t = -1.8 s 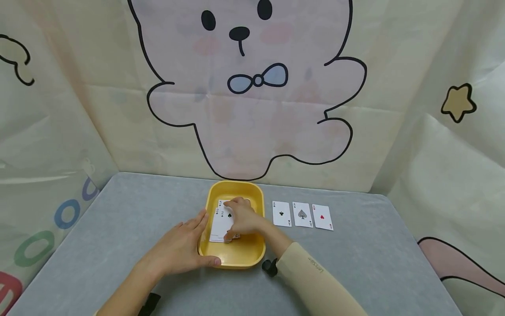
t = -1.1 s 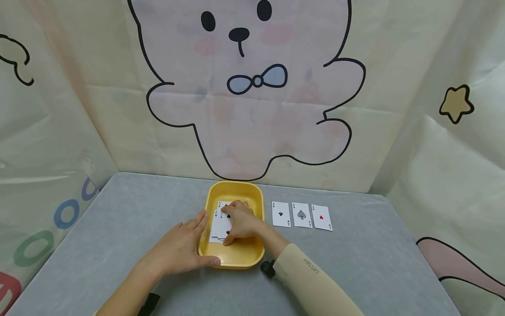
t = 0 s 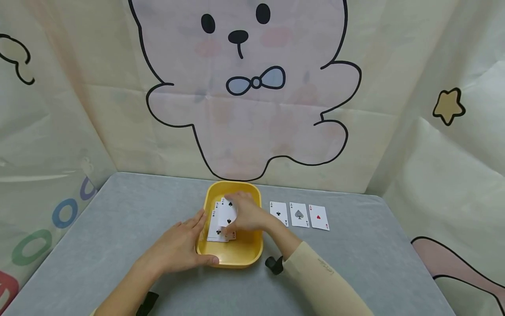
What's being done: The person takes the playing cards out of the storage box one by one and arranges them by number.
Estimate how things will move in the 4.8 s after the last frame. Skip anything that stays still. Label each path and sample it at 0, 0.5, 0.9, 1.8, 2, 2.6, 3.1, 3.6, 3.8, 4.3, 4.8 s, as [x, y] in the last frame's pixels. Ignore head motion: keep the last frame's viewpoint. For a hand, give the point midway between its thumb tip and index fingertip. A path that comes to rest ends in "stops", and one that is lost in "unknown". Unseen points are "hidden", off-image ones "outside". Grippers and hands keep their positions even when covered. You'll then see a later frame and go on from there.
two of spades playing card: [230, 212] [239, 208] [247, 211] [273, 213] [279, 215] [284, 230] [287, 239] [284, 242] [284, 243] [282, 243] [282, 238]
right hand: [226, 215] [235, 211] [244, 214] [271, 217] [277, 219] [283, 235] [285, 244] [282, 248] [281, 249] [282, 248] [278, 223]

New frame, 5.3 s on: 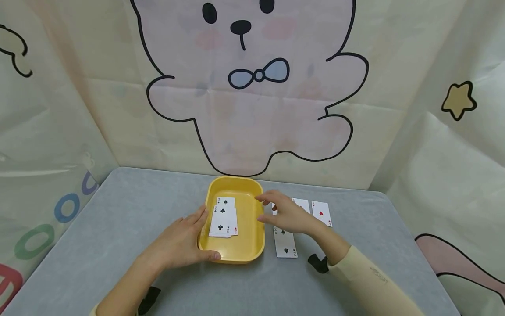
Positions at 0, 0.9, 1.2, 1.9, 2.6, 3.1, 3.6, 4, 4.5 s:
two of clubs playing card: [221, 219] [221, 219] [221, 219] [221, 219] [221, 219] [225, 211] [232, 206] [244, 204] [262, 204]
right hand: [259, 209] [228, 205] [221, 211] [220, 223] [221, 222] [223, 214] [231, 208] [242, 206] [261, 205]

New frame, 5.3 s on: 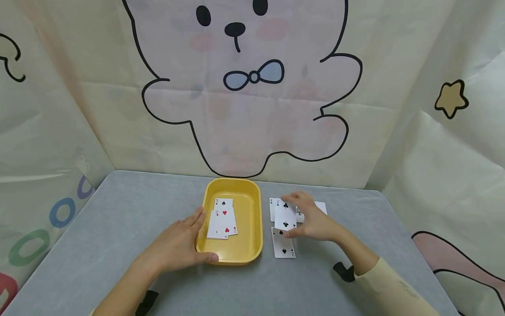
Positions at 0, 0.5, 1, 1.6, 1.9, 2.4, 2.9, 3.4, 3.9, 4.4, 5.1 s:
two of clubs playing card: [286, 214] [299, 224] [307, 236] [307, 242] stops
right hand: [285, 217] [300, 228] [308, 241] [308, 245] [309, 245] [309, 230] [302, 221] [282, 208] [262, 202] [243, 204] [225, 215]

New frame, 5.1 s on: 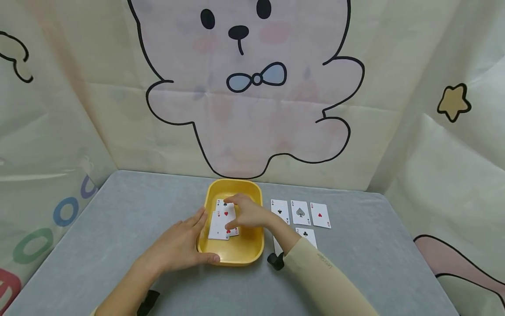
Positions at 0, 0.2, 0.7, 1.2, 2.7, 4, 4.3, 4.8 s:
two of hearts playing card: [226, 222] [226, 222] [227, 221] [227, 221] [227, 214] [269, 212] [280, 212] [299, 221]
right hand: [227, 216] [225, 220] [226, 227] [226, 226] [225, 218] [266, 213] [278, 214] [297, 222]

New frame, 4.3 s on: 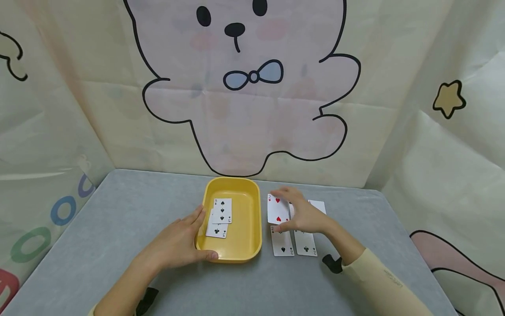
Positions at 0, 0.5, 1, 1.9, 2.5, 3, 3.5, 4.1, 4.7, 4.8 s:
two of hearts playing card: [278, 209] [296, 218] [315, 226] [327, 242] stops
right hand: [276, 212] [295, 220] [314, 228] [326, 245] [327, 245] [328, 230] [314, 219] [285, 207] [256, 195] [251, 195]

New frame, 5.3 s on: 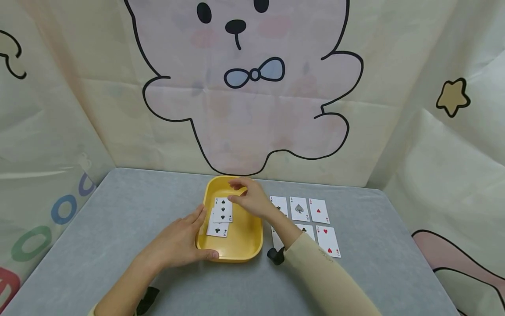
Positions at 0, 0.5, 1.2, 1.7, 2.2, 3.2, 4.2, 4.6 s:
three of spades playing card: [223, 210] [223, 210] [223, 209] [221, 211] [220, 211] [227, 203] [250, 211] [262, 216]
right hand: [231, 191] [222, 200] [222, 212] [221, 213] [222, 213] [228, 205] [250, 213] [262, 218]

